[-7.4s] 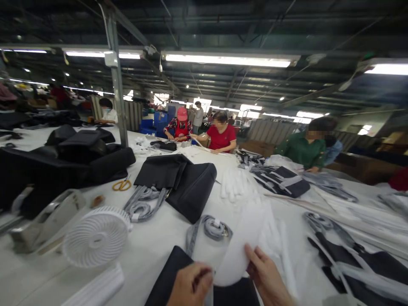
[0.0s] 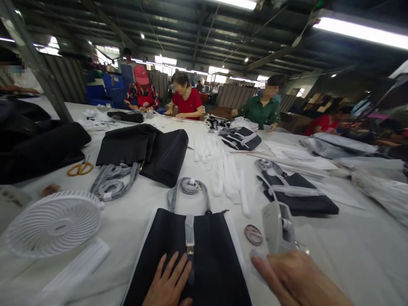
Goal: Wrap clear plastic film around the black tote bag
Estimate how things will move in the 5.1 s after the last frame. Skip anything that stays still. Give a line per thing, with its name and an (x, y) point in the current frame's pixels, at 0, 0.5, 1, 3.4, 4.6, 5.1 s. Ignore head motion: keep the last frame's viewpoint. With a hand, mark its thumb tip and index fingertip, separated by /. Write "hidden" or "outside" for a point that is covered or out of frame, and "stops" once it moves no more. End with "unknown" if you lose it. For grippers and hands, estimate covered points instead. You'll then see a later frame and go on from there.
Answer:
clear plastic film strip: (261, 258) (176, 263) (178, 258) (85, 265) (11, 277) (49, 279)
left hand: (188, 289)/(192, 263) (187, 289)/(189, 259) (151, 263)/(154, 242) (96, 255)/(109, 253) outside outside/(34, 262)
right hand: (251, 262)/(270, 288) (174, 249)/(177, 273) (176, 248)/(178, 270) unknown

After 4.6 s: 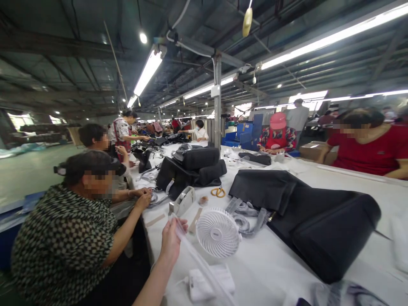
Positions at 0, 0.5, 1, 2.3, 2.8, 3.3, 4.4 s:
clear plastic film strip: (198, 259) (211, 286) outside outside outside outside outside
left hand: (180, 217)/(180, 219) (197, 261)/(204, 260) outside outside outside outside unknown

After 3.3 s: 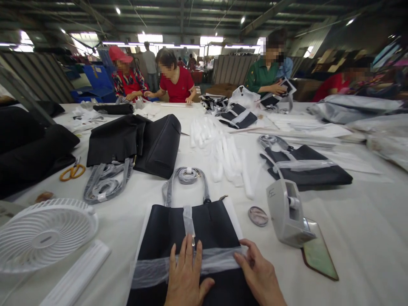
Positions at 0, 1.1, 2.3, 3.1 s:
left hand: (205, 271)/(202, 243) (247, 287)/(251, 265) (248, 291)/(251, 266) (250, 305)/(250, 266)
right hand: (238, 251)/(240, 243) (323, 226)/(313, 230) unknown

